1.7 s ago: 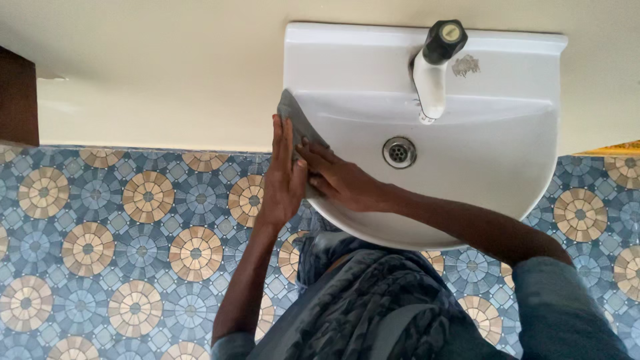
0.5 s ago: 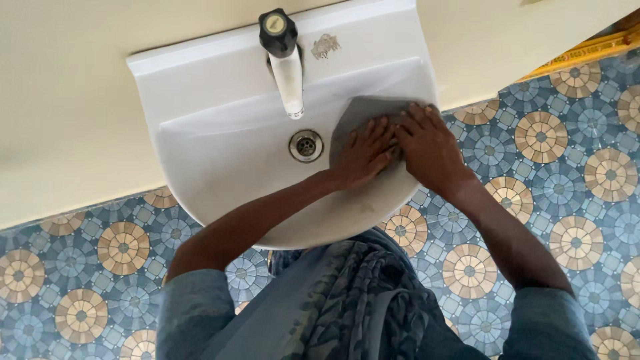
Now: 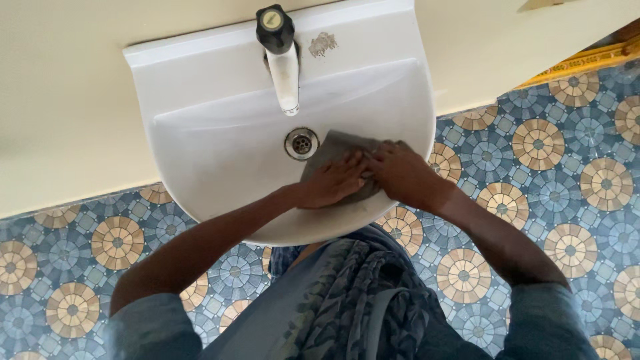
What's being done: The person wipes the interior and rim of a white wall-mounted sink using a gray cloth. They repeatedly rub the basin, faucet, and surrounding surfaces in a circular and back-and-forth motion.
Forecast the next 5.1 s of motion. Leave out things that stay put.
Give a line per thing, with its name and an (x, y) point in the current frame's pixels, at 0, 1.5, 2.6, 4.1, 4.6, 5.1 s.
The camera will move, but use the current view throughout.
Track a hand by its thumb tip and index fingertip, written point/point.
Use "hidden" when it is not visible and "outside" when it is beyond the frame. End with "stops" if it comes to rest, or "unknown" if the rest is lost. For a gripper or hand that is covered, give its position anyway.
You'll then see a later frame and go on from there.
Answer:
gray cloth: (342, 158) (333, 111) (364, 26) (389, 133) (380, 160) (415, 101)
left hand: (357, 186)/(363, 161) (352, 154)/(349, 121) (372, 85)/(357, 36) (379, 146)/(378, 124) (373, 177)/(386, 134) (404, 102)/(403, 77)
right hand: (381, 179)/(369, 166) (357, 111)/(360, 101) (381, 54)/(358, 27) (387, 153)/(382, 155) (392, 142)/(386, 120) (445, 95)/(478, 63)

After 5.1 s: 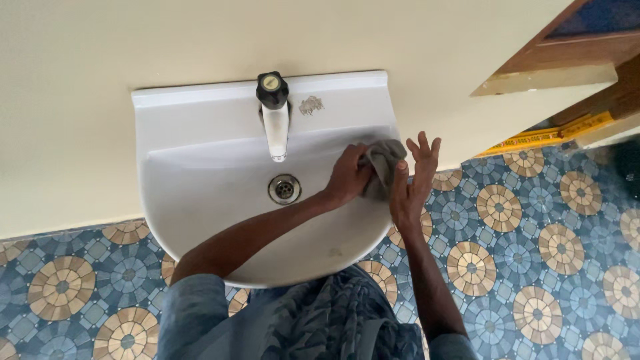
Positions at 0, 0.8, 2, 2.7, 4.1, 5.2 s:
gray cloth: (382, 165) (364, 122) (242, 122) (171, 156) (342, 179) (347, 219)
left hand: (373, 165)/(373, 144) (349, 137)/(356, 112) (261, 133)/(256, 98) (159, 175)/(158, 141) (361, 209)/(360, 172) (352, 238)/(357, 209)
right hand: (404, 164)/(431, 141) (394, 162)/(389, 159) (387, 162)/(388, 159) (382, 160)/(381, 155) (372, 164)/(373, 164) (370, 164)/(370, 166)

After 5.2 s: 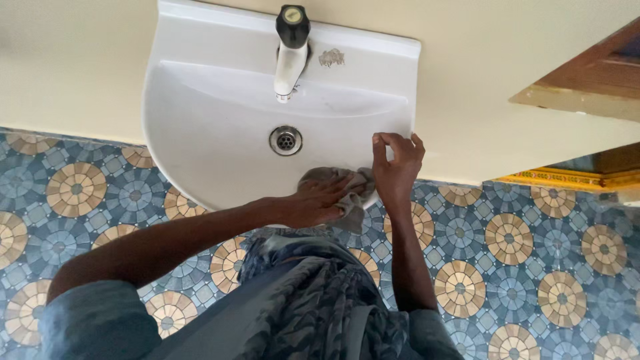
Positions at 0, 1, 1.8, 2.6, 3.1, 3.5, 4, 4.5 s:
gray cloth: (342, 192) (281, 157) (199, 142) (332, 184) (302, 192) (272, 190) (328, 177) (357, 67)
left hand: (342, 212)/(355, 186) (297, 185)/(301, 149) (233, 185)/(228, 151) (345, 201)/(339, 176) (264, 243)/(288, 209) (205, 133)/(217, 104) (205, 148)/(216, 121) (212, 149)/(224, 123)
right hand: (376, 137)/(376, 140) (380, 135)/(380, 138) (375, 138)/(375, 141) (345, 176)/(347, 152) (287, 216)/(282, 188) (260, 207)/(266, 182) (326, 194)/(314, 175) (341, 90)/(339, 59)

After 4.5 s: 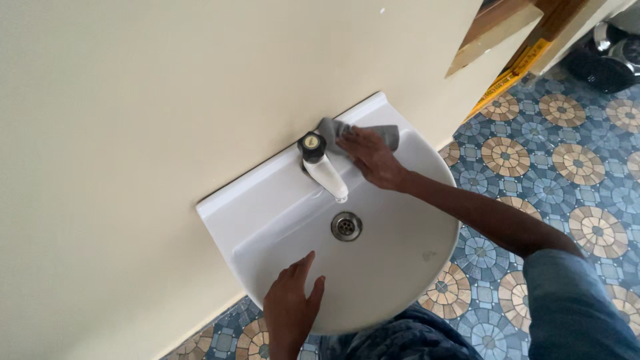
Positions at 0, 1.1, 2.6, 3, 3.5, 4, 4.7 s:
gray cloth: (352, 136) (432, 198) (281, 319) (241, 291) (233, 231) (253, 285) (408, 231)
left hand: (321, 277)/(309, 251) (322, 297)/(318, 271) (213, 276)/(187, 243) (164, 276)/(190, 229) (168, 266)/(196, 223) (207, 241)/(218, 231) (313, 215)/(285, 162)
right hand: (352, 159)/(336, 141) (440, 195)/(453, 176) (304, 345)/(277, 317) (276, 295)/(240, 276) (234, 261)/(213, 241) (267, 304)/(256, 280) (406, 254)/(407, 253)

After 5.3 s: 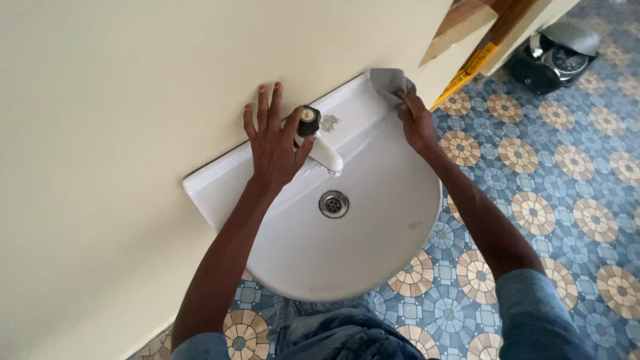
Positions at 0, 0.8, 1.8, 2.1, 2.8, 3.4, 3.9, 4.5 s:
gray cloth: (391, 86) (399, 89) (338, 255) (403, 205) (379, 157) (376, 131) (374, 210) (279, 216)
left hand: (312, 134)/(298, 109) (299, 123)/(292, 115) (310, 132)/(310, 132) (352, 160)/(347, 155) (403, 165)/(399, 156) (395, 152)/(380, 126) (381, 219)/(375, 203) (300, 227)/(284, 206)
right hand: (403, 105)/(399, 92) (409, 114)/(407, 100) (346, 278)/(333, 266) (400, 230)/(385, 224) (420, 143)/(418, 124) (419, 145)/(413, 136) (420, 147)/(409, 147) (418, 146)/(413, 146)

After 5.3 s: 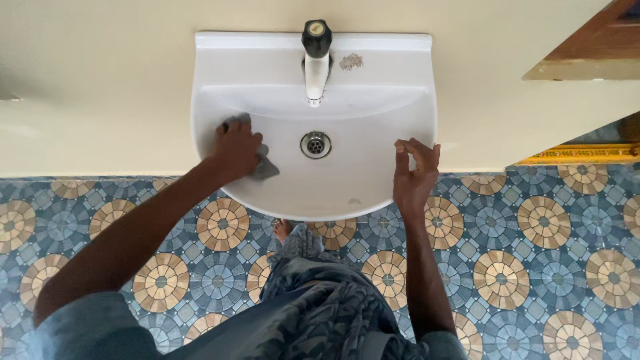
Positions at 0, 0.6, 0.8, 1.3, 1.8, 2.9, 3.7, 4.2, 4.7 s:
gray cloth: (250, 148) (358, 196) (366, 176) (373, 139) (324, 138) (241, 147) (304, 211) (225, 91) (267, 74)
left hand: (257, 161)/(255, 141) (359, 198)/(368, 180) (370, 184)/(379, 166) (376, 150)/(385, 121) (321, 150)/(333, 124) (247, 165)/(245, 151) (303, 207)/(291, 210) (223, 104)/(225, 81) (271, 87)/(277, 58)
right hand: (400, 147)/(397, 145) (401, 150)/(399, 146) (403, 150)/(402, 146) (404, 148)/(403, 145) (404, 148)/(401, 148) (398, 151)/(394, 151) (405, 155)/(401, 155) (412, 153)/(408, 155) (418, 156)/(414, 156)

